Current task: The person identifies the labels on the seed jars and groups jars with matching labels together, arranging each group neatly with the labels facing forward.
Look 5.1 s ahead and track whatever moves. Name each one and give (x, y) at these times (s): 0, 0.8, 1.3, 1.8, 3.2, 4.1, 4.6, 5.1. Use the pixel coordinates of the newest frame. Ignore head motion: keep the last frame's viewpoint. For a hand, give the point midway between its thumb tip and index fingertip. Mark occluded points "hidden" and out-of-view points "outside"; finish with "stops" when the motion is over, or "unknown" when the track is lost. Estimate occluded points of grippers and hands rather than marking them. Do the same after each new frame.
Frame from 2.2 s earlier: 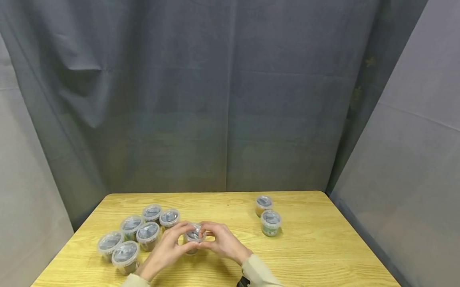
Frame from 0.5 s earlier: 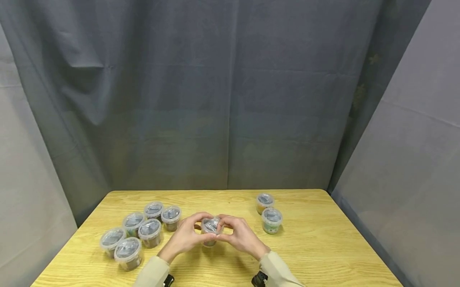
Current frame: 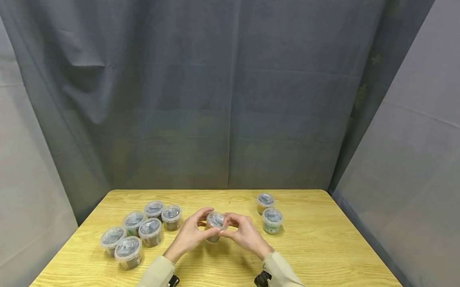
seed jar with orange label: (216, 226) (223, 217) (226, 217) (227, 218) (228, 215) (229, 213) (230, 211) (233, 209)
left hand: (224, 216) (227, 216) (232, 218) (233, 218) (233, 216) (234, 212) (236, 210) (238, 209)
right hand: (229, 227) (239, 218) (242, 217) (244, 216) (245, 212) (245, 209) (247, 206) (248, 202)

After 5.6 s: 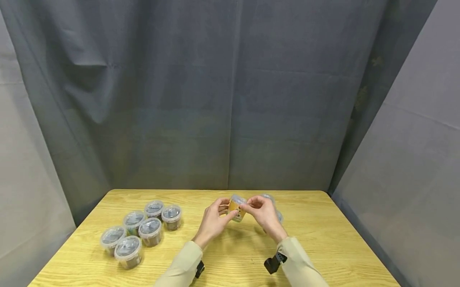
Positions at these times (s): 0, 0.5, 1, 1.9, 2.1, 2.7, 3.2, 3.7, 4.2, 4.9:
left hand: (241, 203) (245, 206) (248, 205) (249, 203) (248, 203) (249, 203) (243, 201) (227, 204) (207, 207) (184, 214)
right hand: (249, 204) (250, 207) (252, 204) (254, 202) (254, 203) (255, 203) (253, 201) (239, 205) (222, 212) (200, 219)

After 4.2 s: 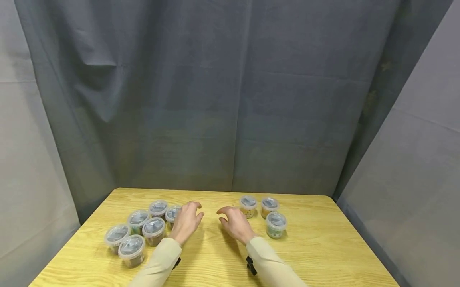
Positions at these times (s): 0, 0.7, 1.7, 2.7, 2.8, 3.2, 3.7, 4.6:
seed jar with purple label: (173, 217) (177, 217) (179, 218) (200, 218) (202, 217) (207, 218) (212, 215) (221, 215)
left hand: (210, 208) (188, 215) (185, 220) (207, 216) (209, 215) (214, 214) (219, 211) (227, 215)
right hand: (226, 214) (204, 221) (195, 216) (214, 218) (215, 218) (221, 219) (229, 215) (236, 214)

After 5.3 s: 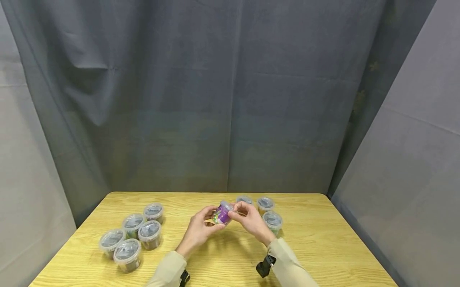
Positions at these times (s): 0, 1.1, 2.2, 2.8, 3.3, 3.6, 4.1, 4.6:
seed jar with purple label: (223, 214) (236, 218) (267, 239) (279, 244) stops
left hand: (229, 214) (242, 219) (269, 239) (281, 244) (283, 245) (283, 245) (283, 244) (279, 237)
right hand: (238, 212) (251, 218) (279, 241) (293, 248) (295, 249) (295, 249) (295, 248) (288, 233)

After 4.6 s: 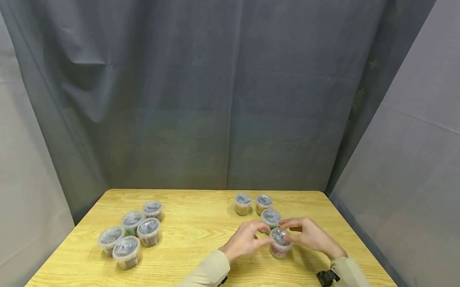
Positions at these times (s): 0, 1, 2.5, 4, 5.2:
seed jar with orange label: (127, 253) (127, 253) (129, 252) (146, 244) (187, 220)
left hand: (278, 234) (227, 224) (149, 240) (158, 240) (194, 213)
right hand: (286, 231) (241, 231) (169, 250) (162, 241) (201, 218)

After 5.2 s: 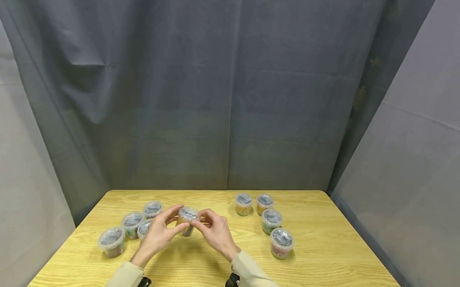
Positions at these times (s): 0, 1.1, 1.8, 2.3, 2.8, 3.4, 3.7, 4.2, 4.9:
seed jar with orange label: (188, 221) (201, 216) (203, 215) (204, 214) (205, 214) (206, 214) (208, 215) (208, 214) (214, 213)
left hand: (194, 213) (206, 212) (209, 211) (210, 212) (211, 213) (212, 213) (214, 214) (214, 214) (216, 208)
right hand: (201, 218) (215, 211) (218, 209) (219, 209) (221, 210) (223, 210) (224, 209) (224, 208) (227, 208)

